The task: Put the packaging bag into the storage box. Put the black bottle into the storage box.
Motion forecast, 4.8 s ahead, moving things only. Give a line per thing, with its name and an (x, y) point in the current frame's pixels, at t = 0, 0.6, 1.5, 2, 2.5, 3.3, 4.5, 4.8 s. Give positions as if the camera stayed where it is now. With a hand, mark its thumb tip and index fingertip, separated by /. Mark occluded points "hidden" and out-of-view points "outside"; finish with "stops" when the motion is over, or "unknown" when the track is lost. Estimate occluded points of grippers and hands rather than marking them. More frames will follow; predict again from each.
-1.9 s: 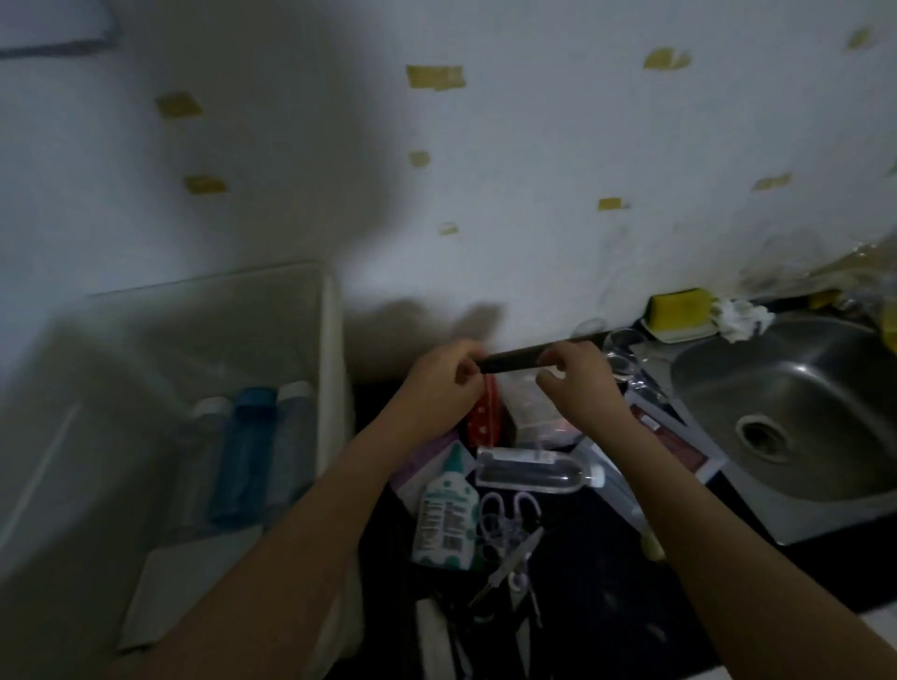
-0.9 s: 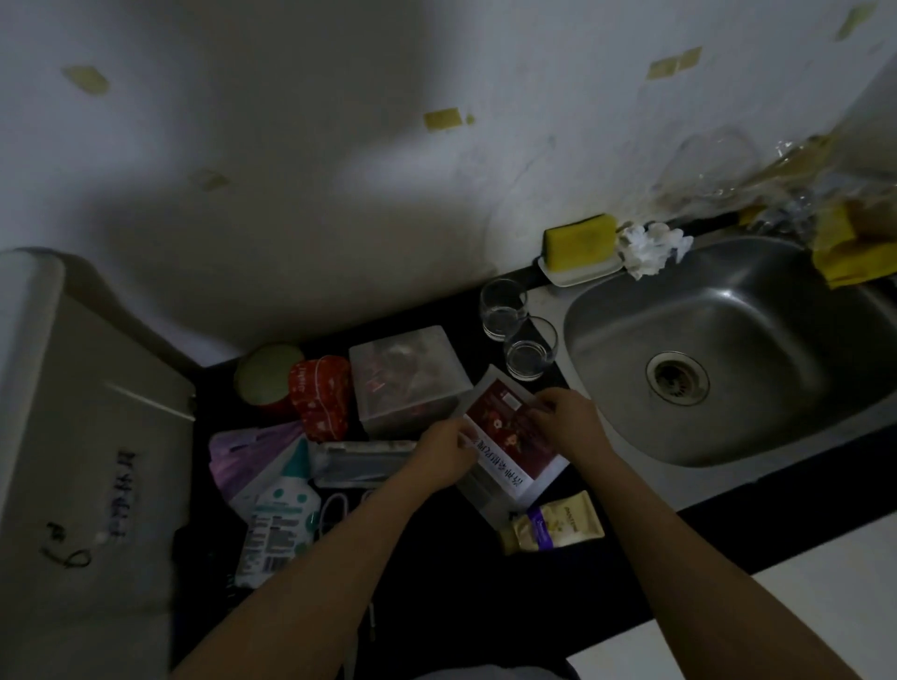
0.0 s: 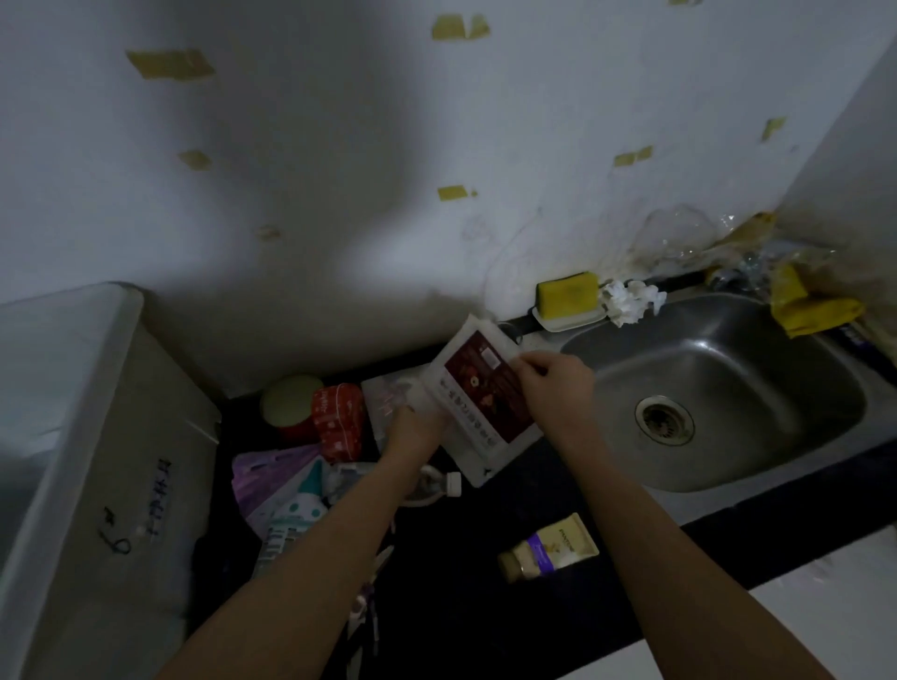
white packaging bag with dark red label: (479, 393) (281, 344) outside outside outside outside stops
left hand: (448, 404)/(448, 407) (223, 353)/(224, 350) outside outside outside (98, 389)/(117, 372) (254, 571)/(217, 524) (251, 523)/(206, 478)
right hand: (521, 357)/(513, 368) (353, 334)/(340, 352) outside outside/(31, 410) outside/(4, 432) (208, 401)/(208, 406) (285, 559)/(294, 576) (288, 525)/(298, 538)

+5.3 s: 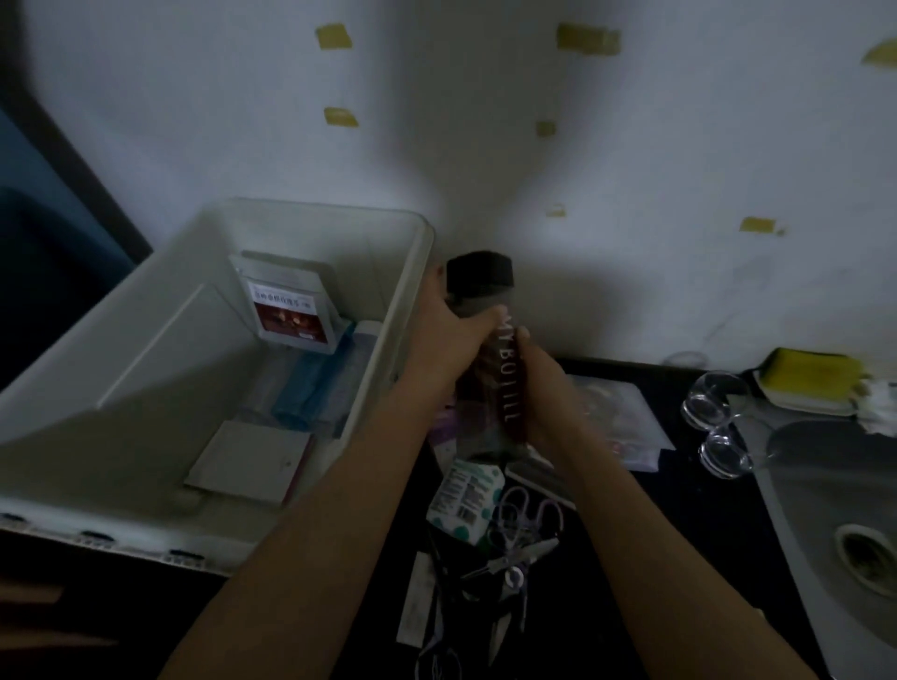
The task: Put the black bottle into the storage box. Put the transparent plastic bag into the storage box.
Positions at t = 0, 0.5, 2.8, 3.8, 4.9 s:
black bottle with white lettering: (486, 358) (298, 269) (375, 367) (355, 365) (355, 365)
left hand: (505, 308)/(452, 265) (303, 195)/(290, 199) (329, 409)/(342, 389) (327, 302)/(342, 286) (611, 411)/(595, 410)
right hand: (506, 326)/(478, 339) (325, 245)/(322, 250) (384, 372)/(400, 363) (381, 238)/(382, 248) (663, 423)/(669, 440)

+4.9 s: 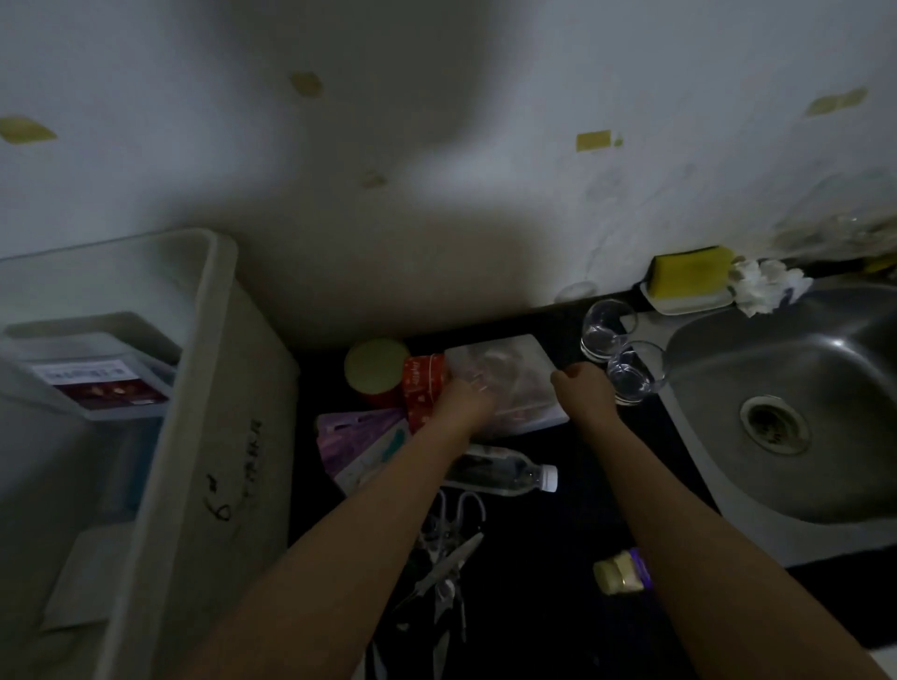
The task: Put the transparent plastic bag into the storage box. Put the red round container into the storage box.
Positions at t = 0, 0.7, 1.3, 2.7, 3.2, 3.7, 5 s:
translucent plastic bag of tea sachets: (507, 381) (517, 370) (517, 271) (83, 427) (105, 412) (75, 416) (55, 422)
left hand: (496, 387)/(484, 387) (513, 368)/(491, 370) (432, 328)/(449, 300) (20, 438)/outside (33, 409)/(60, 446) (73, 444)/(92, 423) (418, 398)/(412, 410)
right hand: (557, 376)/(565, 394) (568, 374)/(570, 367) (610, 310)/(626, 274) (120, 422)/(137, 416) (158, 426)/(176, 429) (135, 417)/(162, 414) (497, 403)/(481, 403)

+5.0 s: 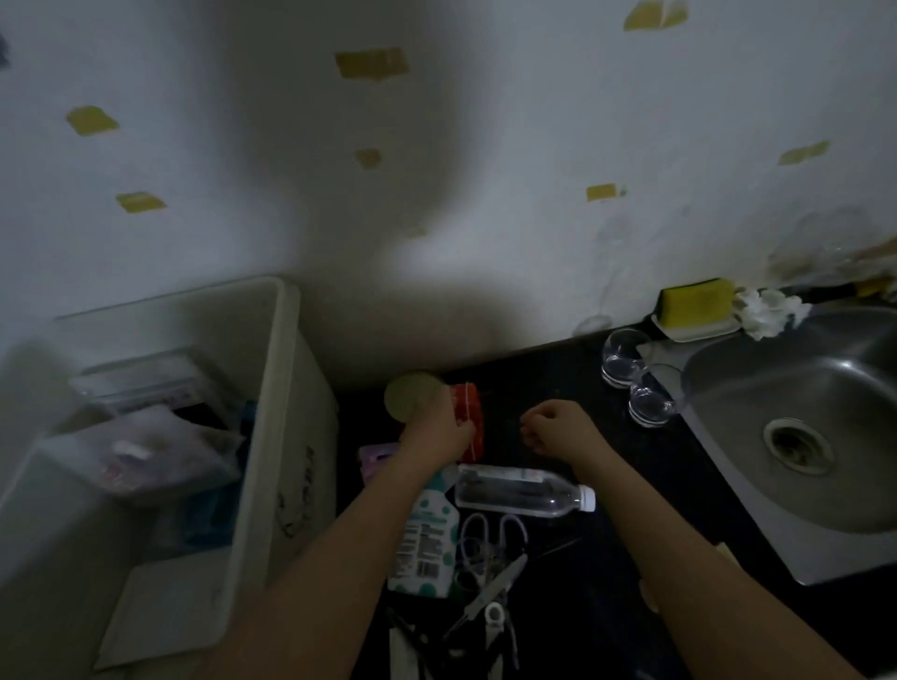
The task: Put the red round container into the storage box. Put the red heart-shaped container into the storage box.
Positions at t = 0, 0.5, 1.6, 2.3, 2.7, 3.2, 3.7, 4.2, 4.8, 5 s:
red round container: (411, 397) (424, 387) (388, 375) (294, 278) (111, 330) (214, 403) (249, 402) (240, 407) stops
left hand: (461, 420)/(458, 429) (434, 391)/(398, 363) (410, 383)/(350, 345) (231, 270)/(296, 268) (45, 334)/(127, 331) (131, 438)/(135, 402) (125, 434)/(134, 401) (130, 429)/(125, 380) (338, 378)/(342, 334) (433, 389)/(427, 364)
right hand: (534, 422)/(518, 424) (488, 391)/(490, 380) (430, 402)/(452, 373) (349, 281)/(381, 241) (109, 302)/(164, 283) (202, 381)/(272, 376) (248, 397)/(294, 392) (201, 365)/(238, 346) (421, 338)/(420, 321) (504, 361)/(498, 346)

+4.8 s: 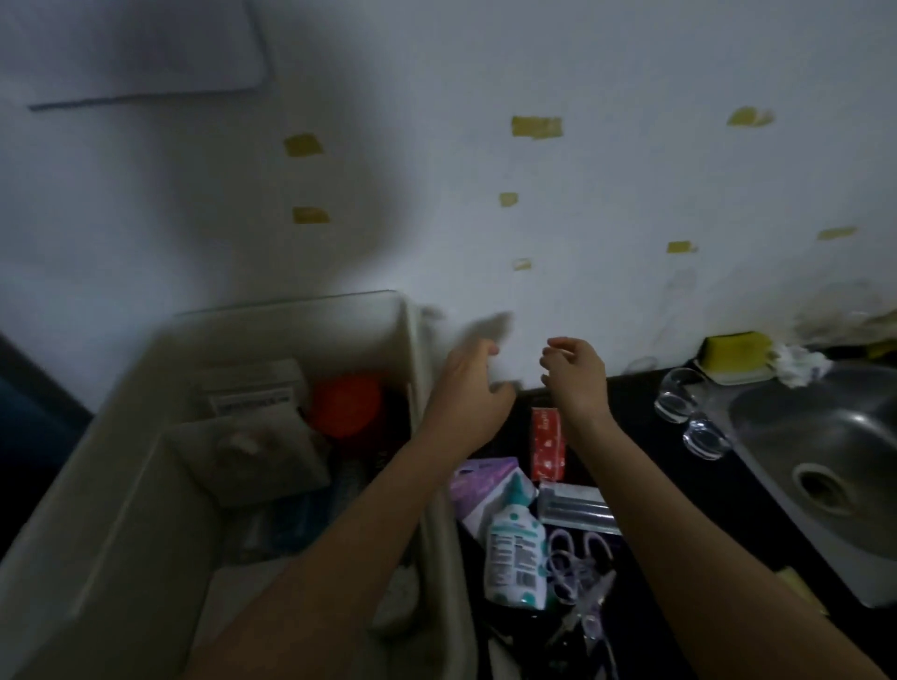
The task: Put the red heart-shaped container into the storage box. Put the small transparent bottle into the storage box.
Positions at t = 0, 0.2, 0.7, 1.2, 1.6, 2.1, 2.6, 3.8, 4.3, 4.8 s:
red heart-shaped tin: (548, 443) (548, 443) (548, 443) (558, 434) (545, 354) (370, 319) (340, 375) (337, 388) (345, 381) (345, 381)
left hand: (500, 380)/(496, 344) (566, 400)/(550, 379) (575, 421)/(530, 405) (578, 407)/(536, 400) (541, 324)/(509, 316) (321, 292)/(328, 296) (270, 428)/(267, 395) (284, 412)/(272, 368) (450, 367)/(439, 325) (604, 482)/(585, 448)
right hand: (552, 355)/(546, 340) (612, 382)/(603, 369) (608, 432)/(594, 423) (594, 438)/(581, 431) (573, 352)/(556, 361) (393, 318)/(414, 310) (334, 369)/(370, 365) (337, 350)/(352, 345) (520, 347)/(511, 339) (655, 493)/(644, 474)

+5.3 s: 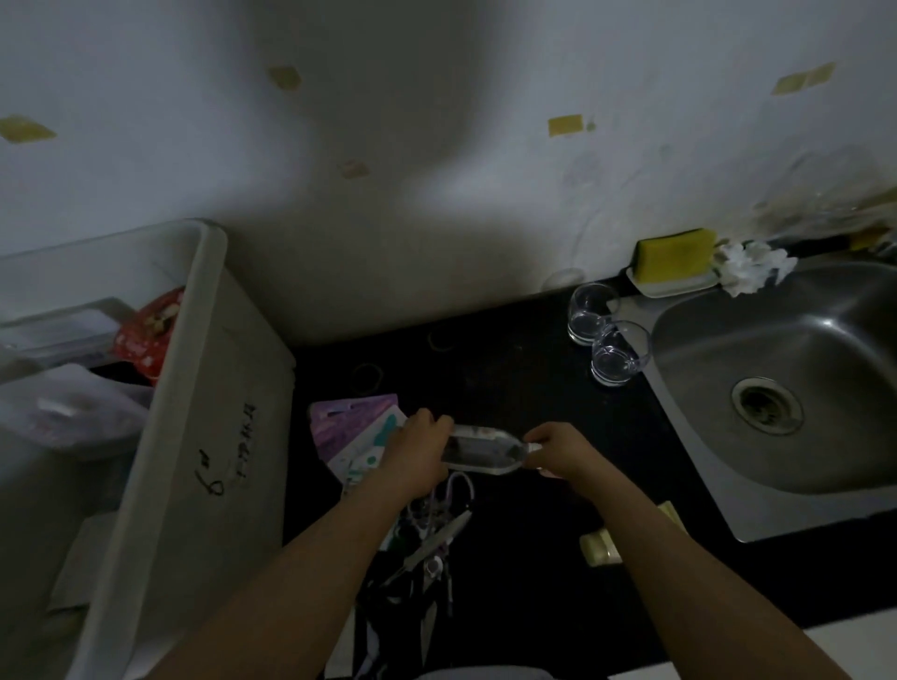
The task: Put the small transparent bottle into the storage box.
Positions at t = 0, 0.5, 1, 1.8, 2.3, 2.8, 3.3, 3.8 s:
small transparent bottle with white cap: (484, 450) (440, 389) (298, 265) outside (50, 505) (46, 577) (115, 603) (89, 627)
left hand: (443, 463)/(448, 425) (453, 429)/(429, 413) (361, 308)/(332, 273) (34, 477)/(34, 437) (76, 530)/(108, 494) (82, 516)/(116, 486) (86, 522)/(118, 494) (94, 526)/(123, 501)
right hand: (523, 468)/(523, 450) (432, 362)/(441, 349) (247, 213)/(258, 177) outside (27, 469)/(50, 446) (24, 562)/(66, 515) (93, 631)/(165, 550) (100, 624)/(153, 541)

